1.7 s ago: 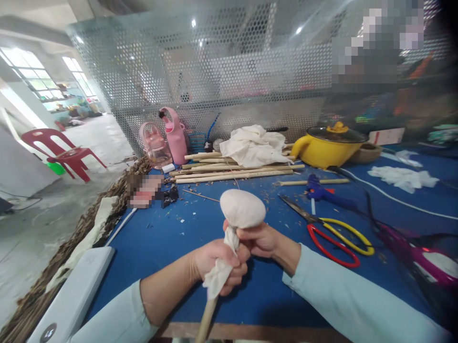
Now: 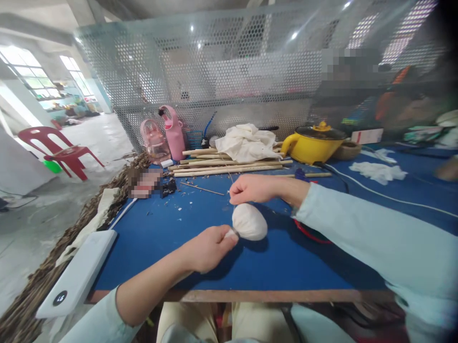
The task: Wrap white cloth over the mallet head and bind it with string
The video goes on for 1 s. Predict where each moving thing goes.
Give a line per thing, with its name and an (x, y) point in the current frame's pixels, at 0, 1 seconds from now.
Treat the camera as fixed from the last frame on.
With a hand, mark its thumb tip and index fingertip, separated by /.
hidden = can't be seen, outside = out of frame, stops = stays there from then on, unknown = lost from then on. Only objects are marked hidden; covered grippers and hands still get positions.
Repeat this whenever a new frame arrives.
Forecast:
wooden mallet with white cloth-wrapped head: (247, 223) (218, 199)
short thin string: (232, 187) (233, 215)
left hand: (243, 237)/(232, 250) (211, 210)/(217, 227)
right hand: (235, 205)/(245, 208) (229, 216)/(234, 209)

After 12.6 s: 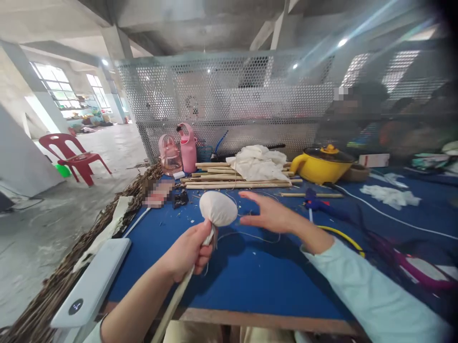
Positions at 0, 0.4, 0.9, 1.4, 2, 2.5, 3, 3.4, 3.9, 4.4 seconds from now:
wooden mallet with white cloth-wrapped head: (217, 211) (236, 189) (235, 192) (271, 244) (241, 213) (235, 200) (236, 203) (245, 213) (251, 199) (237, 197)
long thin string: (258, 237) (256, 211) (253, 208) (258, 203) (252, 200) (262, 200) (268, 203) (272, 206) (278, 208) (272, 204)
left hand: (213, 218)/(212, 238) (237, 200)/(230, 216) (232, 197)/(232, 216) (258, 252)/(249, 268) (239, 222)/(232, 236) (233, 210)/(228, 226) (242, 231)/(226, 233) (246, 257)/(234, 249) (252, 228)/(244, 208) (237, 212)/(231, 218)
right hand: (240, 218)/(235, 199) (245, 210)/(249, 224) (245, 205)/(261, 222) (242, 227)/(252, 228) (245, 212)/(256, 226) (242, 214)/(254, 231) (234, 220)/(233, 221) (241, 233)/(235, 226) (241, 209)/(242, 211) (249, 207)/(258, 222)

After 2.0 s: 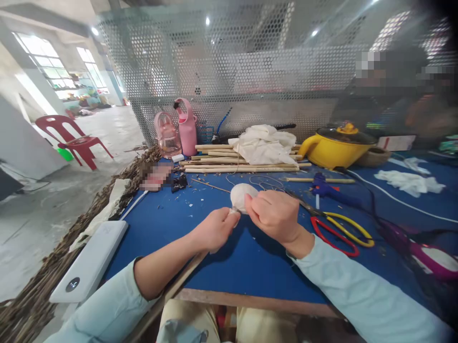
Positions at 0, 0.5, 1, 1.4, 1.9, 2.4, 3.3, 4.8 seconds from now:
wooden mallet with white cloth-wrapped head: (241, 198) (235, 184) (236, 187) (245, 198) (254, 183) (238, 182) (266, 257) (261, 244)
long thin string: (254, 185) (266, 185) (273, 187) (277, 191) (283, 194) (277, 190) (280, 194) (276, 188)
left hand: (238, 208)/(231, 222) (232, 195)/(226, 212) (242, 218)/(224, 220) (245, 245)/(232, 236) (253, 215)/(245, 193) (237, 197)/(231, 204) (256, 262)/(247, 276) (252, 254)/(244, 265)
right hand: (246, 198)/(257, 213) (242, 200)/(255, 217) (233, 206)/(232, 206) (240, 219)/(235, 212) (242, 195)/(242, 196) (251, 192)/(260, 208) (247, 228)/(264, 235) (243, 217)/(259, 225)

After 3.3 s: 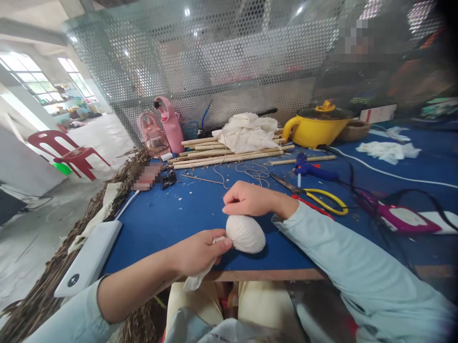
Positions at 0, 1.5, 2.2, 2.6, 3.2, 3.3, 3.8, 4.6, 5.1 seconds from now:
wooden mallet with white cloth-wrapped head: (243, 234) (238, 224) (211, 169) (231, 181) (223, 175) (219, 172) (216, 167) (225, 184) (223, 171)
left hand: (233, 239)/(229, 254) (229, 232)/(225, 244) (206, 177)/(209, 197) (216, 186)/(216, 216) (228, 194)/(225, 190) (222, 191)/(220, 189) (215, 191)/(214, 194) (215, 220)/(211, 215) (228, 200)/(226, 189)
right hand: (225, 211)/(241, 215) (221, 201)/(237, 207) (212, 185)/(217, 196) (222, 200)/(216, 197) (214, 186)/(215, 190) (216, 182)/(220, 191) (219, 183)/(227, 189) (222, 200)/(214, 199) (216, 185)/(216, 190)

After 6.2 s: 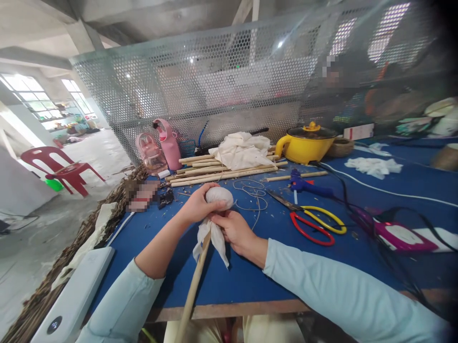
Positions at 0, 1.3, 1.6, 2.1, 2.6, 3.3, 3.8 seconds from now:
wooden mallet with white cloth-wrapped head: (219, 198) (231, 191) (217, 189) (213, 190) (213, 194) (222, 195) (222, 193)
left hand: (223, 197)/(220, 186) (238, 213)/(232, 205) (219, 206)/(216, 206) (216, 204)/(210, 210) (214, 205)/(214, 218) (213, 206)/(220, 229) (225, 204)/(220, 203)
right hand: (208, 216)/(210, 217) (219, 203)/(220, 207) (218, 204)/(226, 212) (218, 204)/(226, 210) (216, 207)/(222, 213) (219, 210)/(224, 213) (216, 207)/(219, 209)

